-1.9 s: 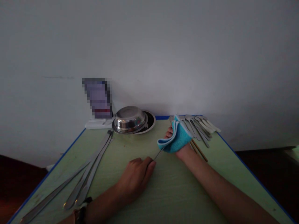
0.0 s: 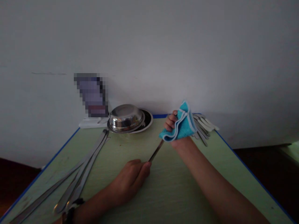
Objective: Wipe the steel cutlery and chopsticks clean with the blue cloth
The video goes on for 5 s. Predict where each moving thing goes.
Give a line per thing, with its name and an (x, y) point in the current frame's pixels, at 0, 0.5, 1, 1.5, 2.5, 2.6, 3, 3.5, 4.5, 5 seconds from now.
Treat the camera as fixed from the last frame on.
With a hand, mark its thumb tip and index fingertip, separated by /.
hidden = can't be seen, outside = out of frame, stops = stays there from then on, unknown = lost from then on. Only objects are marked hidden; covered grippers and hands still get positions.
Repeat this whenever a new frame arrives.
blue cloth with white trim: (181, 125) (165, 136) (172, 130) (181, 125) (166, 135) (173, 131) (183, 125) (169, 134) (191, 120) (181, 126)
steel table knife: (160, 146) (150, 157) (156, 151) (161, 148) (151, 157) (156, 152) (161, 149) (154, 154) (163, 150) (161, 149)
right hand: (181, 112)/(178, 115) (167, 121)/(162, 127) (172, 117)/(169, 122) (180, 114)/(178, 117) (167, 119)/(163, 127) (172, 117)/(169, 123) (182, 114)/(179, 116) (170, 122)/(166, 125) (189, 110)/(186, 113) (178, 113)/(177, 117)

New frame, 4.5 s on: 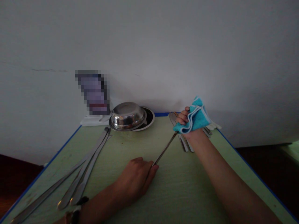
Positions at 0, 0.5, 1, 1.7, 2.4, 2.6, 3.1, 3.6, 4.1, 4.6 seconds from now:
blue cloth with white trim: (194, 118) (184, 124) (160, 141) (195, 118) (177, 128) (171, 132) (173, 131) (187, 122) (175, 129) (160, 143)
steel table knife: (166, 148) (163, 147) (164, 148) (165, 149) (160, 150) (155, 156) (156, 154) (162, 151) (158, 153) (147, 170)
left hand: (157, 166)/(152, 177) (155, 167)/(151, 179) (151, 165)/(148, 174) (157, 169)/(151, 180) (156, 171)/(151, 182) (154, 171)/(148, 184) (155, 169)/(149, 181) (156, 173)/(150, 184) (156, 171)/(150, 183) (154, 168)/(150, 178)
right hand: (191, 108)/(190, 111) (181, 111)/(180, 115) (161, 121)/(157, 133) (191, 107)/(190, 110) (174, 116)/(172, 118) (169, 118)/(167, 123) (170, 119)/(168, 122) (184, 112)/(183, 113) (174, 118)/(172, 119) (162, 123)/(157, 133)

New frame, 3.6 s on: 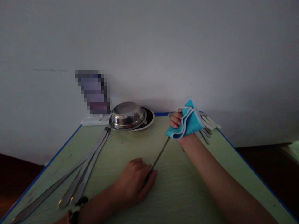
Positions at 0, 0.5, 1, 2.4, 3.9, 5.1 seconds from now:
blue cloth with white trim: (187, 122) (175, 129) (160, 142) (165, 135) (174, 127) (164, 124)
steel table knife: (163, 150) (158, 152) (147, 169) (151, 157) (159, 152) (158, 148)
left hand: (156, 172)/(150, 183) (156, 170)/(150, 182) (154, 167)/(151, 177) (153, 162)/(151, 173) (151, 181)/(154, 176) (153, 166)/(158, 148)
right hand: (184, 112)/(183, 112) (174, 117)/(172, 119) (162, 122)/(157, 132) (163, 115)/(163, 126) (173, 107)/(174, 119) (168, 112)/(163, 119)

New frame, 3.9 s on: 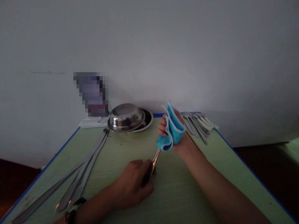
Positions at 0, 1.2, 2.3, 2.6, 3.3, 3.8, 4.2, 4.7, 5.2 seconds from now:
blue cloth with white trim: (171, 129) (162, 126) (159, 122) (172, 121) (186, 122) (173, 129) (172, 129) (184, 123) (172, 129)
steel table knife: (157, 153) (156, 149) (155, 144) (158, 144) (163, 145) (155, 149) (156, 149) (162, 145) (157, 150)
left hand: (150, 183)/(153, 178) (152, 167)/(157, 150) (151, 161)/(153, 165) (152, 160)/(153, 165) (155, 167)/(149, 177) (153, 163)/(148, 175) (155, 164)/(149, 175) stops
right hand: (171, 109)/(172, 120) (166, 113)/(161, 120) (165, 112)/(161, 110) (172, 111)/(172, 113) (191, 106)/(186, 117) (177, 112)/(174, 127) (175, 111)/(173, 124) (188, 105)/(184, 119) (176, 111)/(173, 125)

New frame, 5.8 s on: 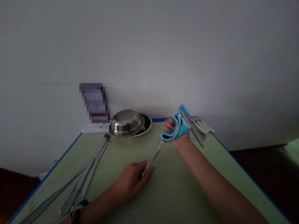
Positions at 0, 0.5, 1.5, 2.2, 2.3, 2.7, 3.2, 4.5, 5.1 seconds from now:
blue cloth with white trim: (179, 126) (173, 129) (170, 132) (177, 126) (176, 126) (162, 125) (156, 127) (148, 137) (172, 121)
steel table knife: (161, 147) (158, 149) (155, 151) (161, 147) (160, 147) (156, 145) (149, 147) (146, 157) (162, 143)
left hand: (154, 169)/(147, 180) (155, 168)/(148, 180) (153, 167)/(148, 175) (153, 169)/(151, 174) (153, 168)/(152, 173) (147, 159)/(151, 170) (144, 153)/(147, 170) (149, 161)/(146, 173) (153, 169)/(150, 181)
right hand: (181, 111)/(180, 123) (175, 112)/(174, 124) (172, 116)/(170, 128) (179, 112)/(177, 121) (177, 113)/(175, 122) (170, 113)/(164, 119) (170, 120)/(158, 118) (155, 126)/(150, 132) (178, 111)/(174, 116)

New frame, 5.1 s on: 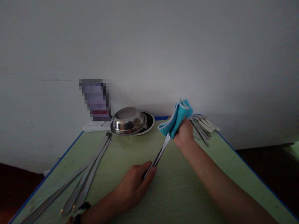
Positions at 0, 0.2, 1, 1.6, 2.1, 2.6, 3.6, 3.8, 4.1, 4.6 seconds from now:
blue cloth with white trim: (176, 119) (173, 123) (179, 120) (154, 135) (168, 127) (161, 134) (193, 149) (184, 155) (171, 163) (189, 150)
steel table knife: (166, 142) (163, 144) (167, 143) (151, 156) (159, 149) (167, 138) (151, 149) (150, 150) (141, 156) (152, 149)
left hand: (157, 170)/(154, 182) (156, 167)/(153, 179) (158, 170)/(155, 182) (153, 161)/(152, 175) (155, 166)/(158, 174) (139, 155)/(142, 166) (127, 144)/(128, 161) (130, 144)/(130, 160) (138, 148)/(136, 165) (127, 144)/(130, 159)
right hand: (182, 108)/(178, 113) (174, 114)/(172, 118) (184, 109)/(180, 110) (157, 125)/(155, 129) (168, 117)/(168, 119) (155, 130)/(157, 134) (183, 144)/(185, 143) (173, 149)/(179, 150) (161, 159)/(172, 159) (179, 145)/(182, 146)

